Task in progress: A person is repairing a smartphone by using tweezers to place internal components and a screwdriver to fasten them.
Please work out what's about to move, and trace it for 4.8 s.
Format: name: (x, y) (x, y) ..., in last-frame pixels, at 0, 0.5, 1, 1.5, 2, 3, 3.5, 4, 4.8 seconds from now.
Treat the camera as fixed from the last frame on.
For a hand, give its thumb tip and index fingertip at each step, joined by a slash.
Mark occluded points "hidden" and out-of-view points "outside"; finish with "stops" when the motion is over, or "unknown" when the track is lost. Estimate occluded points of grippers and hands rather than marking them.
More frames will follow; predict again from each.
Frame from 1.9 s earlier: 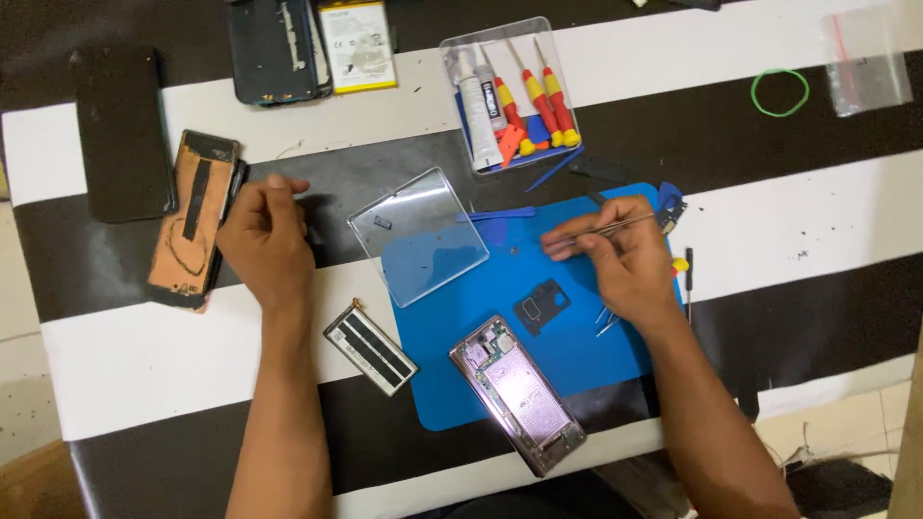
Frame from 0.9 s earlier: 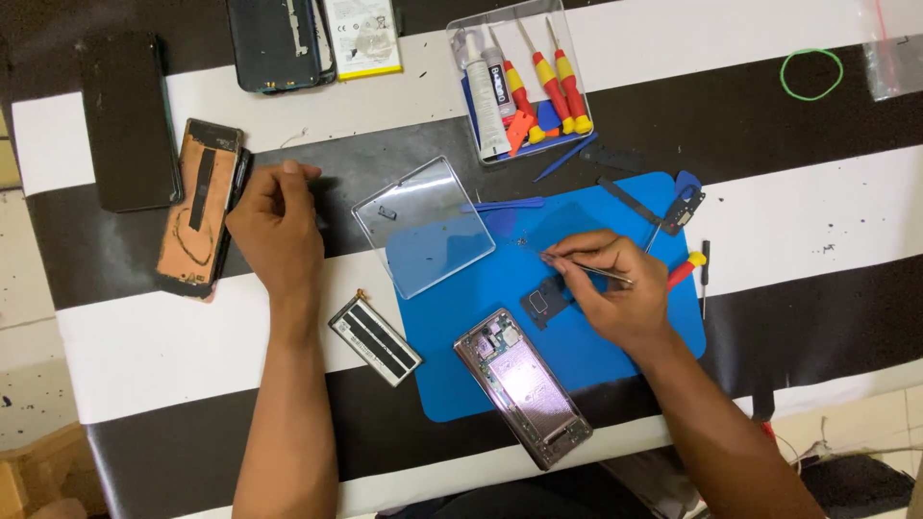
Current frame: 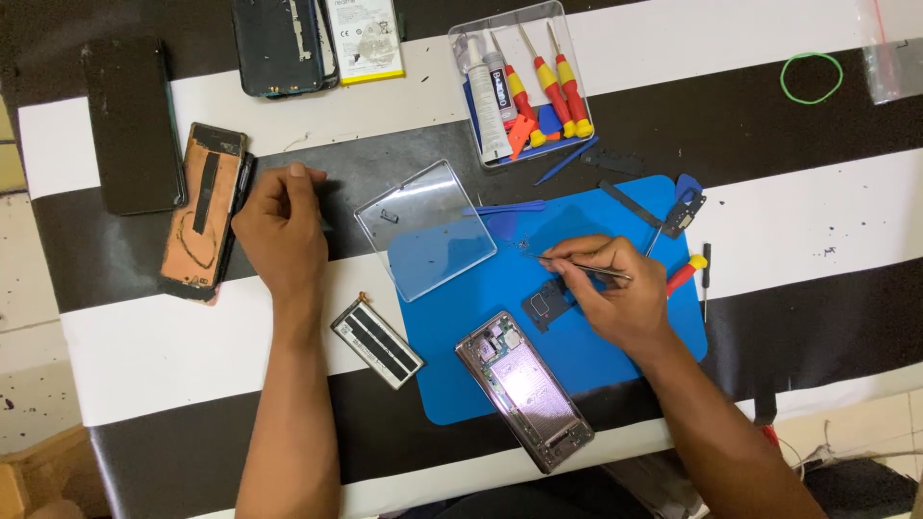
silver metal tweezers: (587, 267) (586, 265) (549, 386) (524, 401) (521, 402) (441, 436) (450, 436) (456, 431) (590, 336)
right hand: (557, 255)/(572, 266) (556, 254)/(571, 266) (520, 376)/(520, 369) (496, 397)/(511, 393) (500, 409)/(505, 390) (421, 437)/(441, 439) (425, 427)/(445, 437) (430, 418)/(446, 427) (563, 324)/(582, 332)

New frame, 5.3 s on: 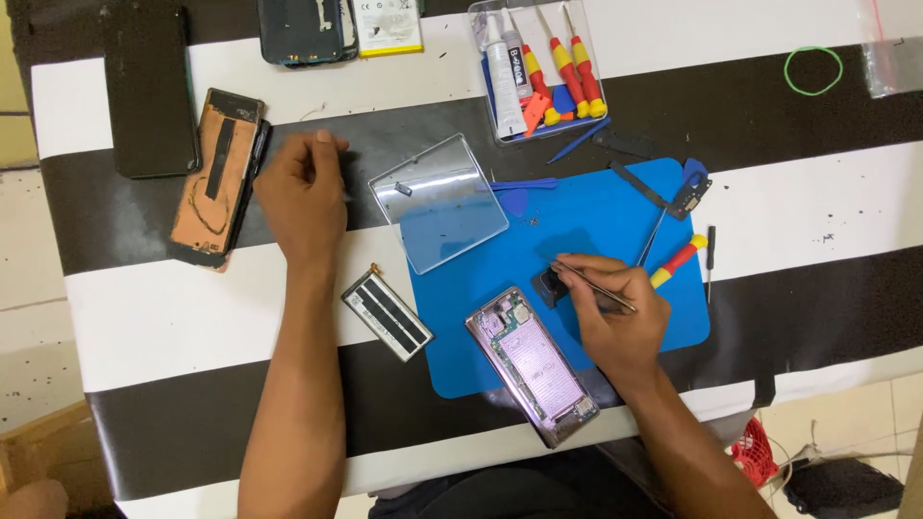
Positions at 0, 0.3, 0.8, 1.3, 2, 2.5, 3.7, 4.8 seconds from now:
silver metal tweezers: (591, 284) (603, 269) (604, 235) (590, 224) (575, 222) (576, 223) (575, 233) (581, 226)
right hand: (566, 272)/(584, 277) (577, 259)/(594, 260) (584, 234)/(595, 231) (574, 225)/(576, 222) (566, 221)/(570, 213) (563, 224)/(567, 219) (555, 232)/(564, 229) (566, 226)/(569, 223)

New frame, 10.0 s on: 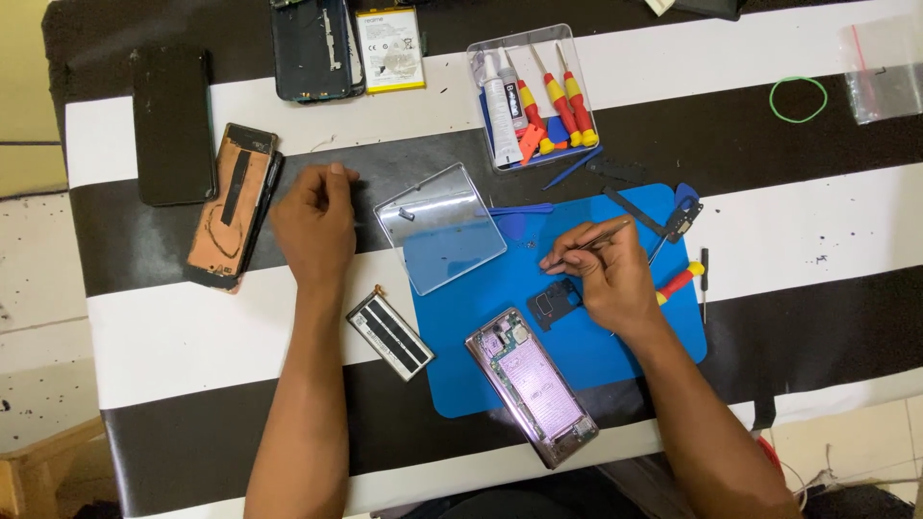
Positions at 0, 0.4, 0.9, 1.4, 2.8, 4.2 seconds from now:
silver metal tweezers: (588, 247) (595, 242) (543, 282) (536, 269) (535, 282) (526, 294)
left hand: (332, 166)/(353, 182) (319, 169)/(344, 180) (450, 345)/(451, 325) (469, 356)/(470, 335) (475, 357)/(473, 338) (468, 362)/(471, 336)
right hand: (570, 243)/(578, 242) (577, 242)/(585, 239) (528, 291)/(544, 283) (526, 268)/(535, 258) (521, 287)/(534, 276) (510, 304)/(499, 310)

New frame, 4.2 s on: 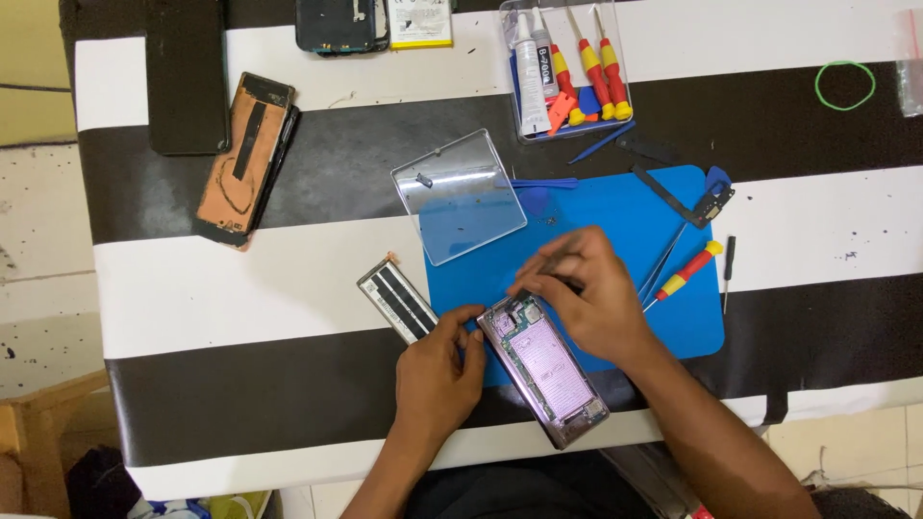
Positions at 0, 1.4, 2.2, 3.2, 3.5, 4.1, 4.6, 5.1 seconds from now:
silver metal tweezers: (544, 268) (560, 327) (534, 284) (541, 285) (539, 284) (540, 283) (549, 289) (550, 296)
right hand: (527, 278)/(514, 284) (539, 323)/(529, 323) (512, 292)/(541, 267) (520, 292)/(546, 270) (517, 289)/(545, 270) (516, 288)/(546, 269) (525, 296)/(553, 273) (530, 303)/(553, 290)

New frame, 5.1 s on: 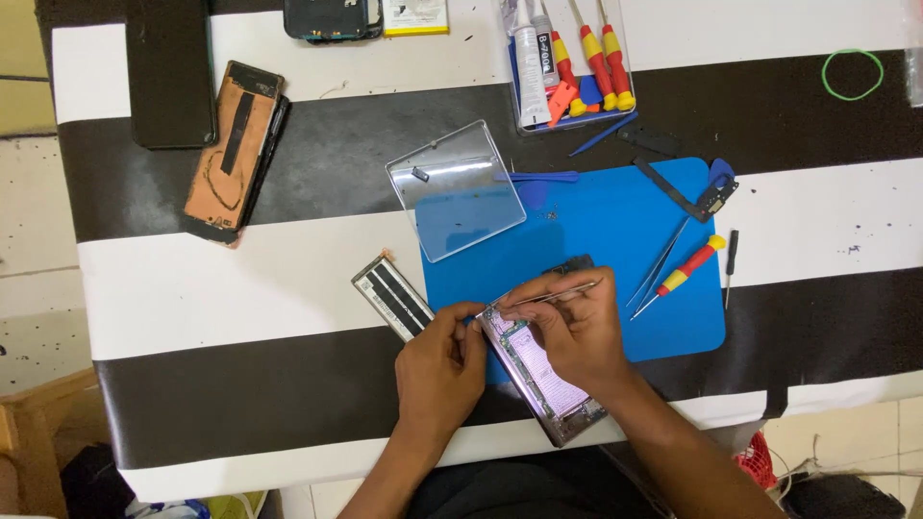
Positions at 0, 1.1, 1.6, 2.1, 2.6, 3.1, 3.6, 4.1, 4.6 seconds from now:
right hand: (529, 302)/(552, 290) (526, 301)/(548, 288) (532, 299)/(556, 283) (541, 295)/(570, 281) (535, 302)/(546, 299) (533, 304)/(550, 298) (531, 305)/(530, 303) (540, 313)/(538, 309) (537, 312)/(554, 300)

